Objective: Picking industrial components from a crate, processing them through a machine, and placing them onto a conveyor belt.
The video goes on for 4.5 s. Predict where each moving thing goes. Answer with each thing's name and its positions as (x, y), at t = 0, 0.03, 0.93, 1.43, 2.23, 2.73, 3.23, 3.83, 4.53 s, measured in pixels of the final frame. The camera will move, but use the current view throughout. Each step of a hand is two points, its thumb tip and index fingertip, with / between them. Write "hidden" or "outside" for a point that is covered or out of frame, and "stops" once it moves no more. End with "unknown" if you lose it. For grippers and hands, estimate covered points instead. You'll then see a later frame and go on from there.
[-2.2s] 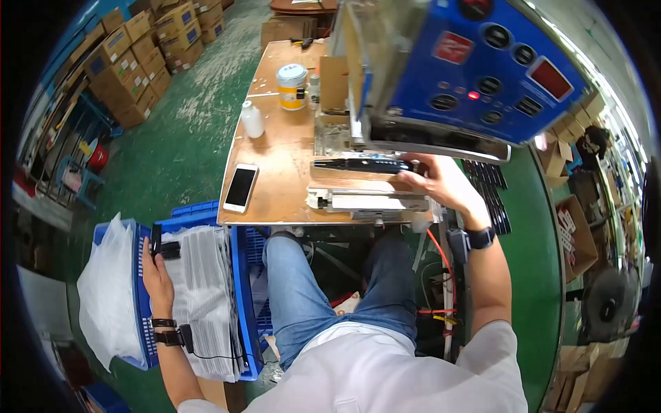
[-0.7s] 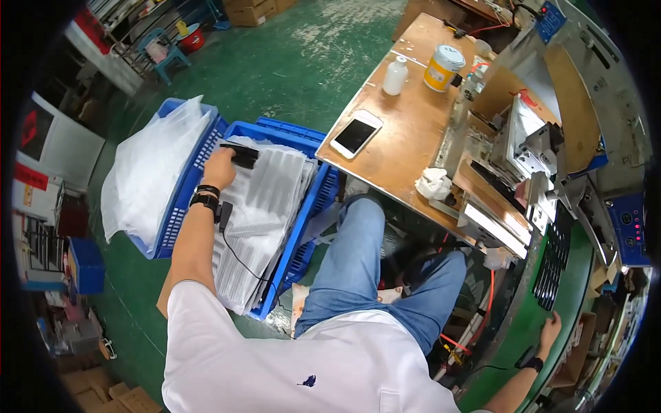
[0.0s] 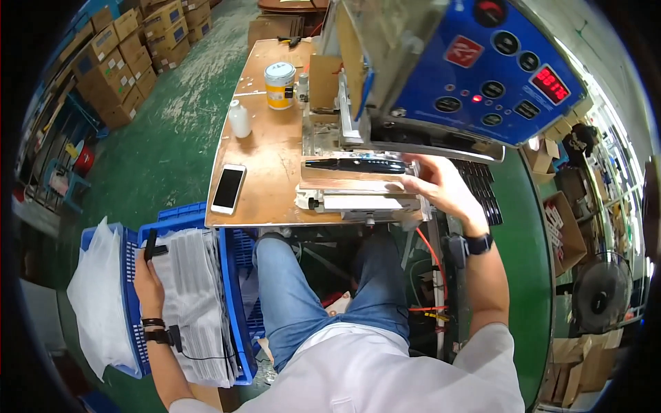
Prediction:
long black plastic housing: (356, 164) (360, 164) (515, 220) (498, 201) (498, 201) (498, 201) (498, 201) (498, 201) hidden
long black plastic housing: (150, 249) (153, 241) (332, 163) (384, 161) (384, 161) (355, 163) (423, 178) (477, 257) (490, 232)
long black plastic housing: (159, 251) (159, 251) (157, 250) (156, 249) (150, 251) (146, 265) (266, 180) (348, 163) (380, 153)
left hand: (150, 264)/(144, 254) (154, 256)/(146, 245) (342, 196)/(347, 159) (156, 252)/(152, 241) (155, 269)/(154, 262) (149, 279)/(142, 264) (261, 199)/(268, 164) (368, 186)/(367, 155) (223, 320)/(205, 316)
right hand: (411, 179)/(409, 161) (406, 177)/(404, 159) (516, 236)/(518, 237) (518, 224)/(522, 215) (460, 187)/(456, 173) (401, 173)/(403, 159) (453, 207)/(457, 193) (486, 278)/(493, 274) (484, 245)/(491, 236)

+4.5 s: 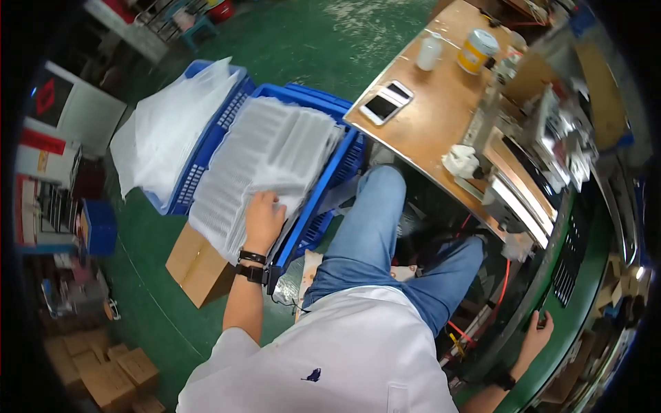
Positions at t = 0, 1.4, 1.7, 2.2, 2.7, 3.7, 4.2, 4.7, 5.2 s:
long black plastic housing: (543, 308) hidden hidden hidden hidden hidden (544, 289) stops
long black plastic housing: (531, 171) (531, 171) (531, 171) (531, 171) (531, 171) (527, 169) (540, 314) (546, 296) (546, 296)
white foam sheet: (260, 173) (170, 123) (179, 129) (183, 131) stops
long black plastic housing: hidden (275, 190) (275, 190) (275, 190) (277, 187) (329, 134) (518, 161) (508, 179) (509, 182)
left hand: (289, 213)/(274, 199) (176, 149)/(173, 148) (182, 138)/(172, 132) (183, 154)/(183, 162) (275, 194)/(270, 187) (319, 138)/(323, 121) (506, 149)/(511, 143) (506, 157)/(517, 158) (497, 176)/(506, 167)
right hand: (536, 314)/(545, 312) (518, 274)/(523, 267) (504, 280)/(508, 273) (488, 268)/(492, 259) (521, 287)/(528, 273) (549, 218)/(562, 206) (528, 329)/(533, 332) (532, 326)/(545, 322) (538, 281)/(553, 267)

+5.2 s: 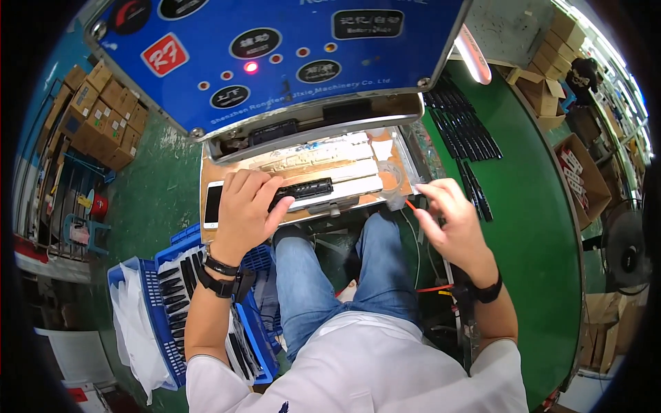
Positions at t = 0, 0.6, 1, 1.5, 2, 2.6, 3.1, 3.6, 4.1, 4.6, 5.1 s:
long black plastic housing: (289, 192) (248, 164) (303, 159) (288, 166) (288, 166) (288, 166) (310, 149) (506, 197) (481, 179) (478, 178) (473, 175)
long black plastic housing: hidden hidden hidden hidden (214, 352) (201, 354) (239, 194) (301, 157) (301, 157) (301, 157) (308, 155)
long black plastic housing: (217, 357) (217, 357) (217, 357) (217, 357) (217, 357) (217, 357) (217, 357) (217, 357) (217, 357) (219, 357) (183, 329)
left hand: (283, 195)/(278, 185) (278, 167)/(270, 151) (326, 178)/(315, 146) (347, 253)/(349, 221) (216, 353)/(212, 352) (203, 356)/(199, 353) (228, 215)/(217, 193) (288, 197)/(281, 166) (220, 360)/(213, 360) (227, 366)/(223, 367) (193, 338)/(184, 332)
right hand: (425, 210)/(424, 186) (368, 216)/(364, 195) (367, 213)/(365, 192) (374, 212)/(369, 193) (390, 181)/(382, 171) (380, 163)/(376, 148) (369, 156)/(364, 133) (511, 219)/(518, 213) (492, 208)/(497, 196) (429, 175)/(425, 158) (346, 160)/(345, 137)

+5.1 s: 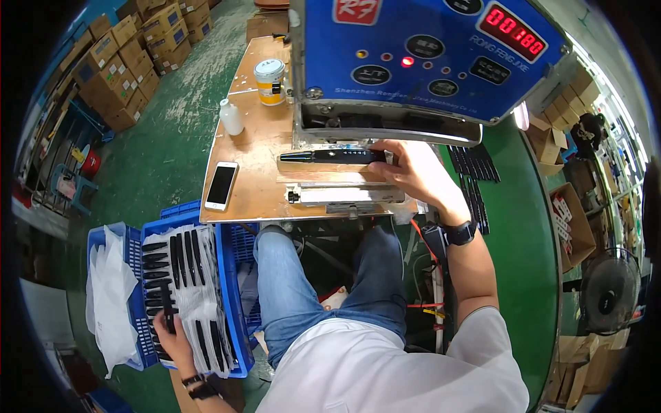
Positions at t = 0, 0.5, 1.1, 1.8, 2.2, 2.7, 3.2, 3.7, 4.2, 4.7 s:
long black plastic housing: (333, 156) (484, 198) (495, 214) hidden hidden hidden (484, 196) stops
long black plastic housing: (167, 308) (333, 155) (341, 153) (341, 153) (341, 153) (360, 142) (509, 215) (490, 197) stops
long black plastic housing: (202, 344) hidden hidden (205, 340) (197, 339) (240, 190) (328, 160) (367, 133) (367, 133) (331, 152)
long black plastic housing: (217, 345) (217, 345) (217, 345) (217, 345) (217, 345) (217, 343) (217, 341) (217, 340) (218, 336) (225, 211)
left hand: (173, 319)/(165, 311) (321, 172)/(322, 147) (198, 299)/(188, 292) (214, 350)/(204, 350) (203, 350)/(195, 348) (231, 212)/(225, 192) (320, 190)/(320, 163) (221, 344)/(213, 344) (225, 345)/(214, 344) (222, 230)/(214, 215)
right hand: (375, 167)/(376, 146) (494, 225)/(500, 217) (503, 239)/(508, 226) (475, 199)/(475, 185) (428, 182)/(426, 164) (402, 162)/(402, 143) (509, 236)/(514, 233) (510, 221)/(515, 211) (468, 183)/(468, 166) (376, 162)/(377, 143)

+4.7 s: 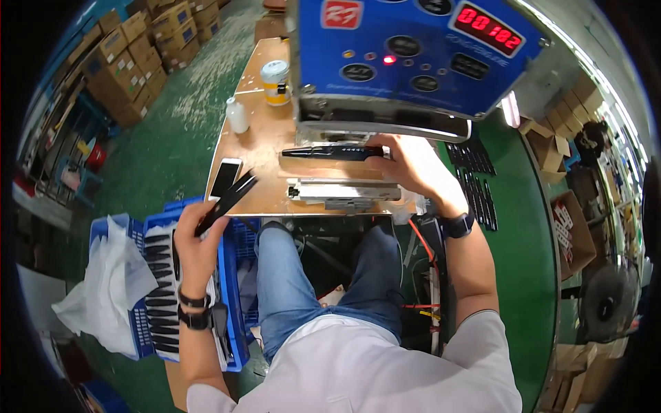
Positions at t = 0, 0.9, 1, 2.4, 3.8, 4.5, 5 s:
long black plastic housing: (333, 152) (504, 223) (504, 221) (497, 192) stops
long black plastic housing: (226, 203) (308, 241) (309, 242) (330, 158) (342, 154) (447, 166) (518, 213)
long black plastic housing: hidden hidden hidden hidden (168, 252) (326, 151) (333, 154)
left hand: (222, 222)/(216, 207) (295, 244)/(300, 231) (295, 246)/(301, 236) (335, 178)/(334, 153) (172, 253)/(170, 256) (322, 163)/(321, 142) (277, 224)/(267, 200)
right hand: (375, 162)/(377, 143) (505, 239)/(510, 241) (504, 237)/(508, 238) (501, 229)/(508, 215) (448, 195)/(446, 174) (459, 185)/(464, 175) (518, 226)/(521, 227)

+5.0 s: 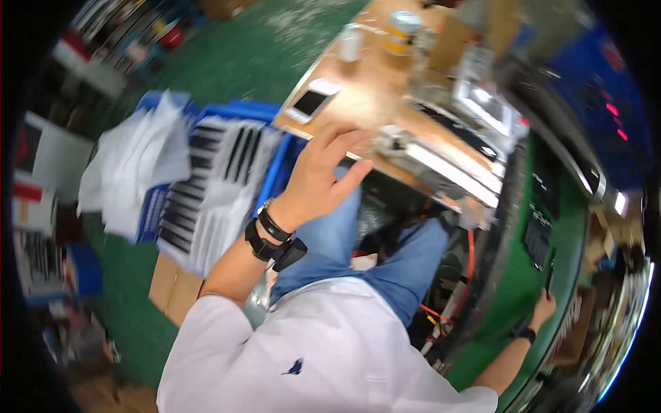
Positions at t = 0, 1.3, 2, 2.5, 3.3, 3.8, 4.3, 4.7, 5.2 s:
long black plastic housing: (549, 275) hidden (558, 243) stops
long black plastic housing: (454, 129) (448, 129) (558, 247) (548, 250) hidden hidden hidden hidden (556, 237)
long black plastic housing: (234, 153) (263, 113) (454, 133) (446, 129) (446, 129) (446, 129) (449, 126) (532, 229) (514, 264)
long black plastic housing: (246, 155) hidden hidden hidden hidden (238, 152) (257, 102) (437, 131) (416, 121)
left hand: (364, 169)/(365, 139) (251, 132)/(251, 117) (425, 136)/(444, 117) (246, 122)/(243, 113) (231, 168)/(220, 170) (235, 163)/(231, 164) (259, 119)/(258, 100) (434, 139)/(456, 125) (276, 112)/(272, 104)
right hand: (544, 286)/(545, 289) (481, 166)/(487, 149) (549, 267)/(550, 268) (539, 270)/(540, 273) (526, 211)/(531, 200) (488, 165)/(494, 149) (482, 162)/(489, 147) (524, 260)/(532, 253) (500, 284)/(508, 286)

